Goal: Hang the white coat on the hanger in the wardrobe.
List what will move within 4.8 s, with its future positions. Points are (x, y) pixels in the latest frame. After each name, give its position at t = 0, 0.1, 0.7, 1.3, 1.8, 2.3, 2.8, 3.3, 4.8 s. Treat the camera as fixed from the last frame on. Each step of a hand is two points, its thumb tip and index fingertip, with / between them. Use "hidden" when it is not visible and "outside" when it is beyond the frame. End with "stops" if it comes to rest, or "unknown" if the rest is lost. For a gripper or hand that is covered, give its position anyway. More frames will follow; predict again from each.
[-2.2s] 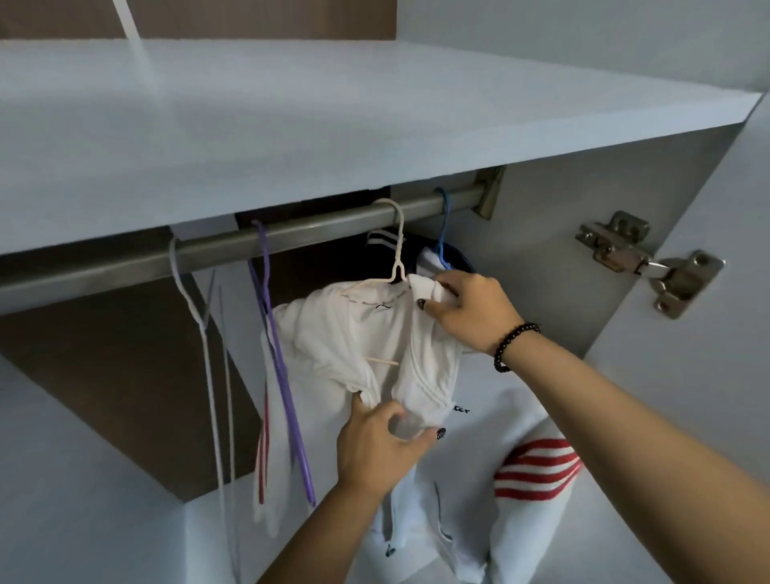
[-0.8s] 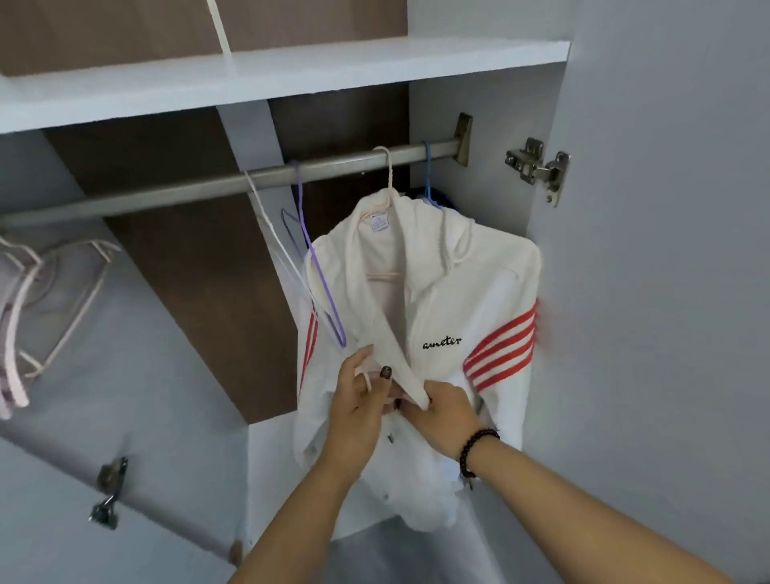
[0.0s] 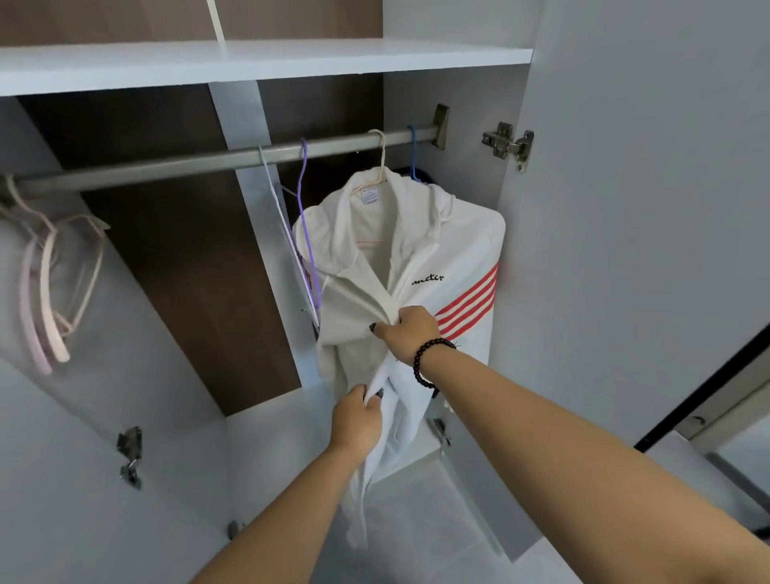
white hooded coat with red sleeve stripes: (391, 307) (394, 302) (391, 327) (388, 330) (392, 344) (421, 367) (446, 375) (446, 379) (468, 422)
left hand: (371, 396)/(379, 406) (363, 398)/(374, 403) (354, 386)/(364, 387) (348, 462)/(340, 444) (415, 537)/(373, 511) (428, 572)/(421, 561) outside outside outside
right hand: (373, 321)/(399, 332) (376, 323)/(393, 340) (372, 473)/(371, 438) (355, 430)/(358, 422) (355, 451)/(356, 447) (455, 494)/(459, 497) outside outside outside

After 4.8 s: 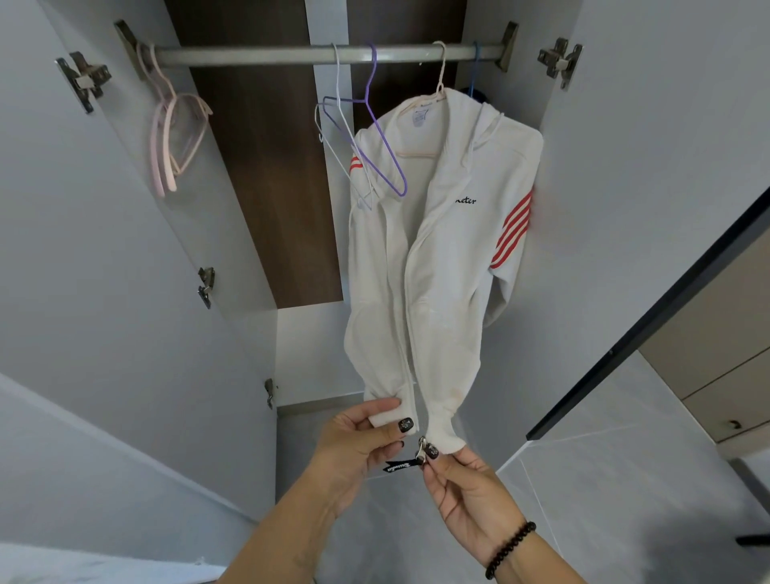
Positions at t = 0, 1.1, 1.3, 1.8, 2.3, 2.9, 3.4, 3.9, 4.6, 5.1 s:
white hooded coat with red sleeve stripes: (433, 259) (436, 259) (434, 260) (431, 261) (434, 256) (418, 248) (410, 229) (398, 215) (391, 200) (422, 199)
left hand: (406, 432)/(402, 407) (413, 447)/(408, 423) (414, 451)/(409, 429) (395, 455)/(395, 439) (382, 440)/(381, 426) (340, 422)/(332, 408) (366, 351)/(356, 355) (326, 326)/(313, 335) (342, 302)/(318, 303) (400, 262)/(379, 263)
right hand: (425, 464)/(421, 441) (427, 465)/(424, 445) (427, 459)/(423, 444) (418, 449)/(411, 472) (407, 408)/(407, 422) (362, 374)/(369, 388) (374, 322)/(375, 331) (359, 277)/(356, 279) (366, 236)/(368, 239) (400, 239)/(403, 241)

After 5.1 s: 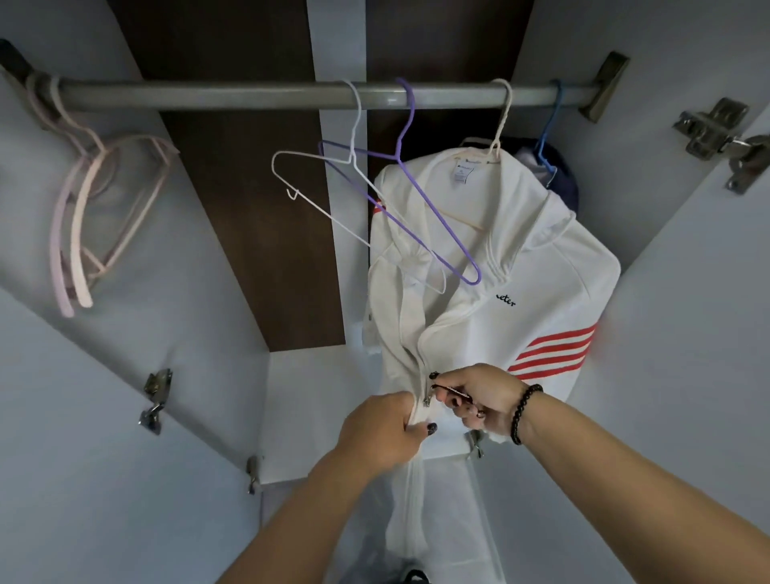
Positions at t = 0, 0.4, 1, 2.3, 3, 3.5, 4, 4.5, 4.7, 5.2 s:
white hooded coat with red sleeve stripes: (469, 325) (467, 319) (472, 323) (493, 328) (491, 297) (466, 322) (475, 313) (477, 318) (472, 326) (456, 329)
purple hanger: (407, 199) (407, 199) (407, 199) (389, 182) (376, 197) stops
white wire hanger: (359, 202) (359, 202) (359, 202) (356, 188) (333, 201) stops
left hand: (431, 420)/(400, 426) (416, 458)/(391, 455) (452, 362)/(434, 371) (457, 213)/(456, 222) (432, 295)/(419, 292) (409, 281)/(403, 286) (422, 226)/(439, 224) (506, 173)/(493, 183) (504, 194)/(476, 203) (480, 218)/(486, 229)
right hand: (434, 387)/(440, 399) (443, 360)/(448, 367) (449, 357)/(456, 363) (451, 312)/(448, 320) (429, 261)/(424, 270) (452, 220)/(447, 220) (521, 162)/(507, 172) (517, 217)/(520, 221) (508, 242)/(512, 246) (500, 228)/(507, 235)

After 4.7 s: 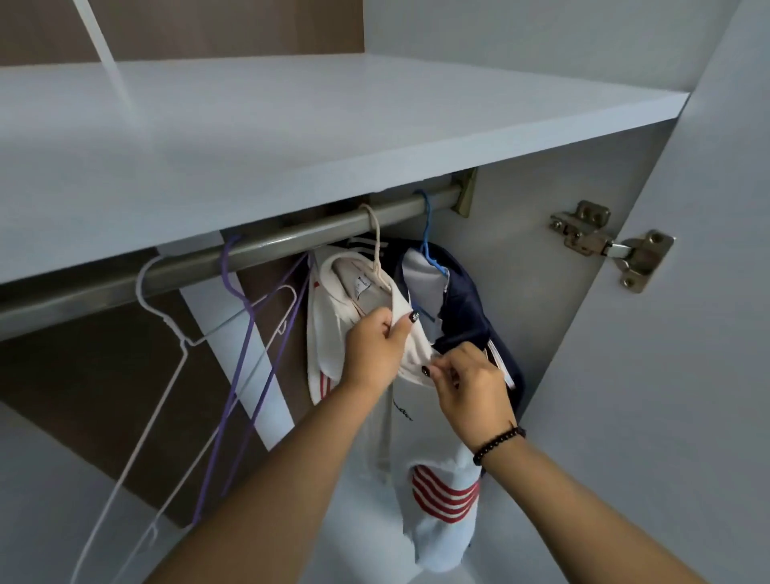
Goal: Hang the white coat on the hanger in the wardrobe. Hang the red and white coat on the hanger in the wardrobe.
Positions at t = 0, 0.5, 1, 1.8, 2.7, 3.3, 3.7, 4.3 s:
white hooded coat with red sleeve stripes: (415, 421) (400, 430) (430, 428) (390, 393) (390, 393) (390, 393) hidden hidden
left hand: (410, 315)/(384, 338) (394, 349)/(405, 361) (444, 398)/(452, 381) outside outside unknown
right hand: (434, 367)/(439, 373) (420, 354)/(429, 358) (470, 349)/(466, 347) outside outside unknown

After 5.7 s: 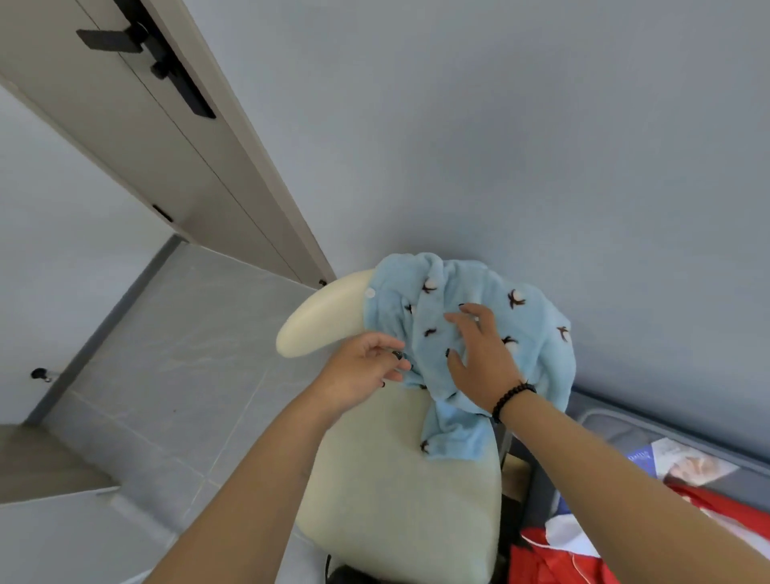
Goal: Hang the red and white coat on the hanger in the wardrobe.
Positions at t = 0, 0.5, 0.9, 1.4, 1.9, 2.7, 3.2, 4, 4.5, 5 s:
red and white coat: (710, 518) (710, 518) (710, 518) outside outside (491, 559) outside outside hidden hidden
left hand: (394, 358)/(407, 348) (511, 501)/(526, 502) (508, 565)/(525, 573) outside outside outside outside outside unknown
right hand: (451, 350)/(449, 316) (569, 561)/(578, 535) outside outside outside outside/(587, 583) outside unknown

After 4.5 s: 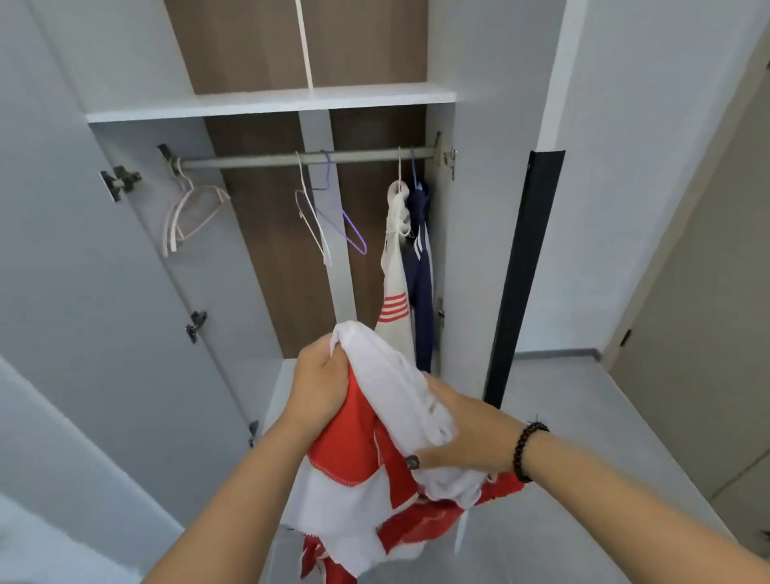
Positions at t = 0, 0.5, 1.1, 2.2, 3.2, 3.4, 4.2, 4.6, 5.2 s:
red and white coat: (373, 452) (351, 371) (320, 328) (262, 295) (282, 295) (264, 260) (289, 290) (300, 296) (283, 293)
left hand: (342, 339)/(354, 362) (315, 334)/(320, 325) (292, 319)/(290, 316) (263, 263)/(270, 248) (229, 239)/(245, 253) (244, 212)/(258, 226) (283, 254)/(278, 257) (292, 240)/(295, 253) (287, 248)/(284, 202)
right hand: (399, 463)/(402, 372) (347, 333)/(344, 322) (321, 291)/(325, 297) (310, 276)/(287, 265) (339, 278)/(341, 288) (320, 314)/(325, 301) (321, 262)/(309, 243) (326, 293)/(315, 269) (323, 283)/(334, 276)

